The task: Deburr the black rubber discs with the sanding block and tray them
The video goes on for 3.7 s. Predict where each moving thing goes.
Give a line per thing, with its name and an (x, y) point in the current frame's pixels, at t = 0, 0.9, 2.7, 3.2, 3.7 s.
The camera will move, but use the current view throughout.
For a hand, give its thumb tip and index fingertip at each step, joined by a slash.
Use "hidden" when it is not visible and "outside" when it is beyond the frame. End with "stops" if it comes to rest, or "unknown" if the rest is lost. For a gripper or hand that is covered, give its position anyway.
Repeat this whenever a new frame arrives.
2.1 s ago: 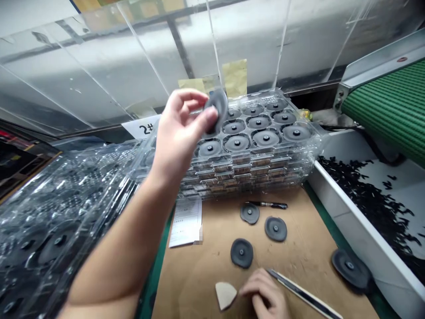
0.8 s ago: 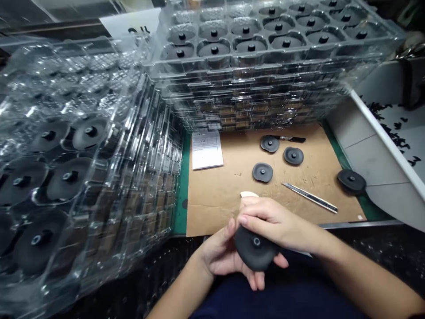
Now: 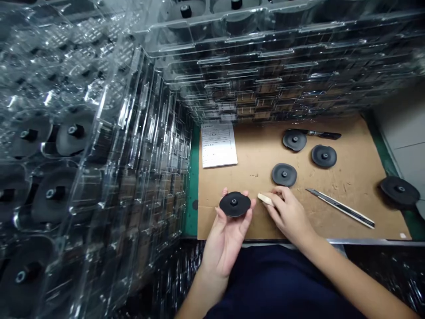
black rubber disc: (234, 204) (248, 232) (283, 305) (275, 275) (269, 253)
cream wedge-shaped sanding block: (266, 199) (245, 209) (281, 302) (283, 248) (284, 216)
left hand: (220, 206)/(227, 188) (250, 265)/(236, 205) (279, 311)/(280, 244) unknown
right hand: (267, 205)/(260, 197) (268, 232)/(251, 218) (319, 300)/(295, 301) (301, 287)/(273, 282) (300, 228)/(280, 216)

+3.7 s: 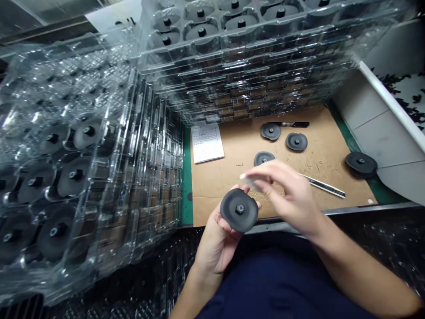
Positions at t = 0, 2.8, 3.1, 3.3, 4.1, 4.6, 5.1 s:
black rubber disc: (239, 210) (242, 227) (241, 222) (241, 219) (232, 212) (228, 204) (238, 226)
cream wedge-shaped sanding block: (244, 177) (224, 208) (217, 220) (229, 216) (255, 208) (234, 215) (238, 202)
left hand: (231, 218)/(239, 192) (230, 215)/(242, 202) unknown
right hand: (259, 187)/(244, 180) (260, 203)/(240, 199) (245, 215)/(225, 217) (247, 208)/(230, 208) (258, 202)/(250, 201) (237, 219)/(222, 213) (252, 213)/(233, 213)

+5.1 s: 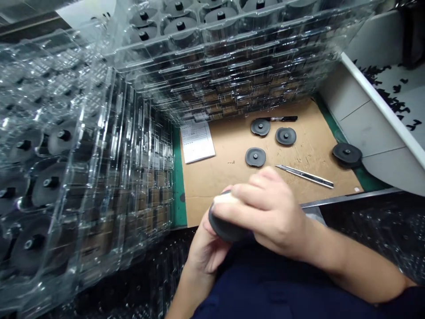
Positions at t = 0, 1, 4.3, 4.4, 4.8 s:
black rubber disc: (227, 223) (235, 211) hidden hidden hidden
black rubber disc: (255, 157) (255, 157) (252, 173) (250, 185) (250, 252)
cream wedge-shaped sanding block: (224, 199) hidden (229, 191) stops
left hand: (225, 218)/(232, 196) (247, 229)/(209, 196) unknown
right hand: (238, 210)/(220, 211) (253, 206)/(244, 190) (250, 181)/(241, 159) (249, 195)/(241, 174) (241, 211)/(237, 226)

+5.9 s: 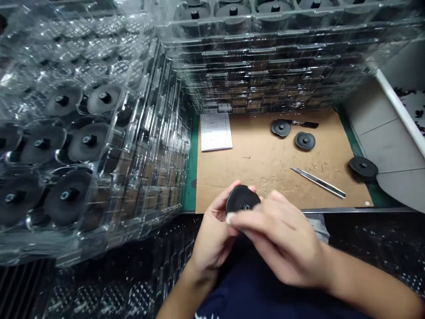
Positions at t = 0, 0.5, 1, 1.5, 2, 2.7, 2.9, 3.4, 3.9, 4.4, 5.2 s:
black rubber disc: (242, 204) (259, 207) (275, 210) (250, 187) (246, 187) (252, 185) (254, 199) (275, 191) (277, 195) (279, 199) (264, 199)
cream wedge-shaped sanding block: (231, 218) (270, 187) (268, 177) (265, 189) (270, 195) (255, 198) (255, 174) (297, 203) (285, 191) (278, 190) (277, 192)
right hand: (253, 225)/(236, 213) (285, 199)/(264, 197) (285, 189)/(266, 179) (263, 195)/(260, 180) (274, 183)/(265, 184) (266, 192)/(252, 187) (277, 193)/(261, 187) (299, 203)/(286, 199) (305, 188)/(287, 188) (280, 197)/(275, 184) (298, 202)/(282, 192)

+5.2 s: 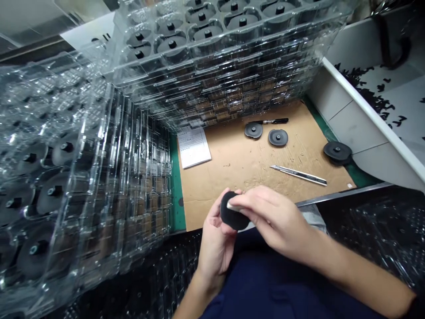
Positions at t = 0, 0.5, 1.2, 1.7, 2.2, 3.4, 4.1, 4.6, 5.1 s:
black rubber disc: (233, 211) (232, 216) (231, 216) (226, 215) hidden (235, 222) (228, 209) (237, 220) (235, 226)
cream wedge-shaped sanding block: (233, 206) (223, 215) (234, 196) (241, 234) (220, 217) (268, 204) (227, 229) (235, 198) (230, 196)
left hand: (233, 219)/(226, 193) (227, 228)/(222, 194) (220, 225)/(222, 193) (215, 234)/(218, 192) unknown
right hand: (254, 211)/(235, 206) (257, 220)/(236, 216) (262, 212)/(246, 199) (263, 244)/(242, 232) (249, 230)/(229, 222) (269, 203)/(260, 196) (233, 230)/(216, 224) (252, 216)/(236, 211) (247, 199)/(230, 201)

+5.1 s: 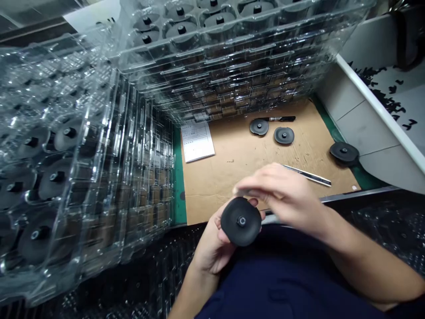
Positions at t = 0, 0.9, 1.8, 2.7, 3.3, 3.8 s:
black rubber disc: (241, 222) hidden (222, 222) (205, 207) (215, 215) (239, 223)
cream wedge-shaped sanding block: (236, 191) (212, 218) (235, 195) (223, 194) (246, 176) (246, 176)
left hand: (231, 239)/(242, 199) (227, 220)/(237, 197) (209, 228)/(223, 197) (191, 214)/(205, 192) (229, 230)/(191, 197) (255, 245)/(212, 185)
right hand: (255, 195)/(237, 196) (236, 212)/(215, 215) (234, 190)/(223, 190) (224, 208)/(217, 200) (251, 198)/(243, 188) (254, 230)/(244, 217)

